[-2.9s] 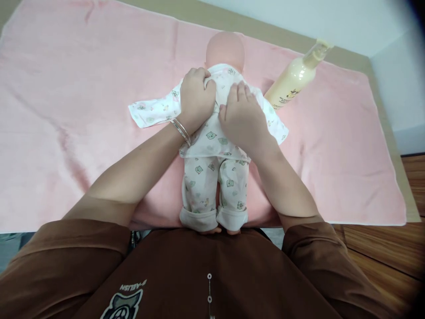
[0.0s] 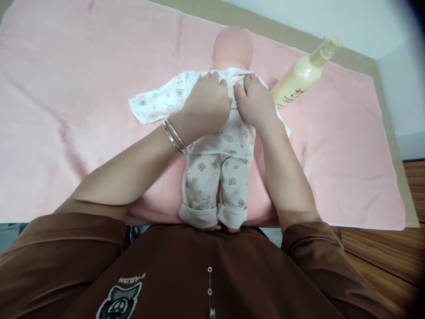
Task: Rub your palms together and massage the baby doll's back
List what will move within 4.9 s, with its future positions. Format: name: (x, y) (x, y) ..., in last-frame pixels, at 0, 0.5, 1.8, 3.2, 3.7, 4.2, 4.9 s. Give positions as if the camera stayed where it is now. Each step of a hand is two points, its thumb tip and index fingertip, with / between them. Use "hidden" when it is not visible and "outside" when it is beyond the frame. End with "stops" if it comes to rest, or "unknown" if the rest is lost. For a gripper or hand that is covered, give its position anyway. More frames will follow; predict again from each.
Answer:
left hand: (228, 102)/(226, 105) (219, 81)/(220, 88) (218, 86)/(219, 94) (224, 100)/(232, 101) (225, 98)/(229, 99) (218, 93)/(216, 92) (219, 93)/(212, 90)
right hand: (240, 84)/(239, 83) (239, 87)/(232, 97) (234, 94)/(232, 93) (236, 89)/(239, 75) (237, 80)/(234, 92) (237, 93)/(238, 86) (236, 85)/(235, 90)

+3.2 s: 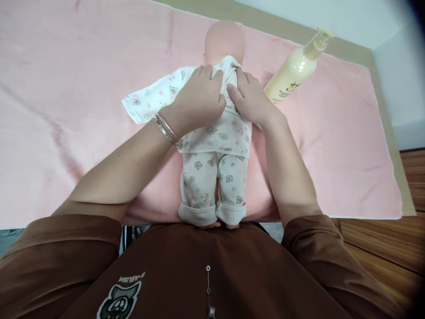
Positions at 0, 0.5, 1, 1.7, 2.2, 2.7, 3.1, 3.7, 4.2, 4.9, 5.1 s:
left hand: (218, 97)/(226, 98) (219, 95)/(223, 96) (212, 90)/(209, 88) (212, 90)/(205, 87) (216, 89)/(217, 96) (214, 80)/(217, 75) (216, 81)/(216, 71) (213, 81)/(210, 73) (213, 82)/(211, 73) unknown
right hand: (229, 85)/(232, 71) (230, 76)/(228, 88) (230, 89)/(232, 82) (230, 81)/(228, 86) (230, 81)/(228, 82) (224, 98)/(224, 81) (224, 81)/(228, 82) (226, 80)/(230, 77) (227, 80)/(230, 77) (230, 84)/(230, 79) (228, 95)/(225, 94)

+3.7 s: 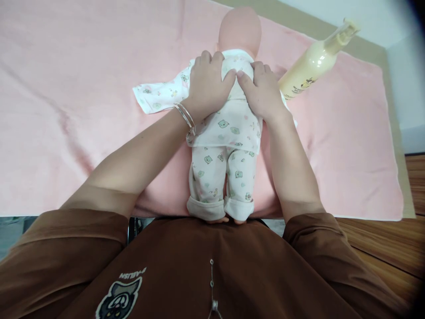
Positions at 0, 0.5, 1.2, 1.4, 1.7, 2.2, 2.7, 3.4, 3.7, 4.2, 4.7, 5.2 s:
right hand: (243, 71)/(245, 69) (243, 72)/(245, 69) (246, 76)/(244, 71) (244, 88)/(239, 86) (251, 69)/(249, 85) (247, 83)/(248, 95) (247, 76)/(244, 77) (248, 74)/(244, 87) (246, 82)/(248, 102) (245, 76)/(242, 65) (246, 78)/(246, 96) (245, 74)/(238, 64)

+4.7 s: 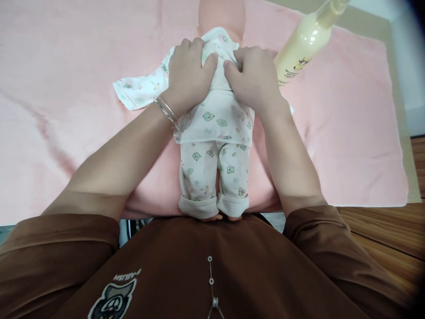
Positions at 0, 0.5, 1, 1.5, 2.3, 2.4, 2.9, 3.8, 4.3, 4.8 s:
baby doll in white patterned pajamas: (216, 110) (217, 110) (216, 110) (217, 109) (214, 110) (214, 111) (215, 114) (213, 121) stops
left hand: (210, 57)/(209, 51) (208, 59)/(207, 50) (207, 59)/(205, 51) (211, 65)/(213, 70) (206, 51)/(201, 65) (205, 48)/(203, 64) (208, 60)/(213, 72) (210, 58)/(209, 60) (219, 74)/(220, 62) (214, 59)/(206, 62)
right hand: (229, 62)/(232, 83) (228, 58)/(221, 49) (229, 56)/(222, 46) (226, 56)/(220, 56) (219, 60)/(223, 78) (217, 61)/(221, 78) (219, 59)/(226, 62) (223, 66)/(231, 65) (229, 56)/(232, 54) (226, 64)/(232, 63)

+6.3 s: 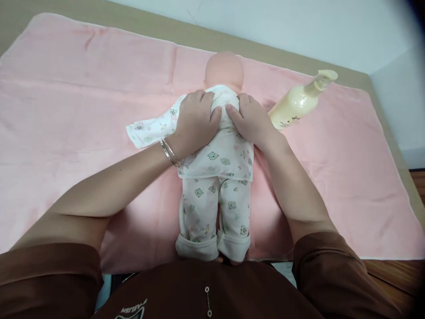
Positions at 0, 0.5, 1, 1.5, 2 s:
left hand: (219, 109)/(218, 104) (222, 104)/(220, 100) (210, 102)/(205, 81) (242, 56)/(235, 31) (346, 4)/(323, 60)
right hand: (227, 103)/(234, 105) (226, 120)/(230, 100) (224, 120)/(221, 94) (243, 129)/(240, 88) (343, 34)/(359, 7)

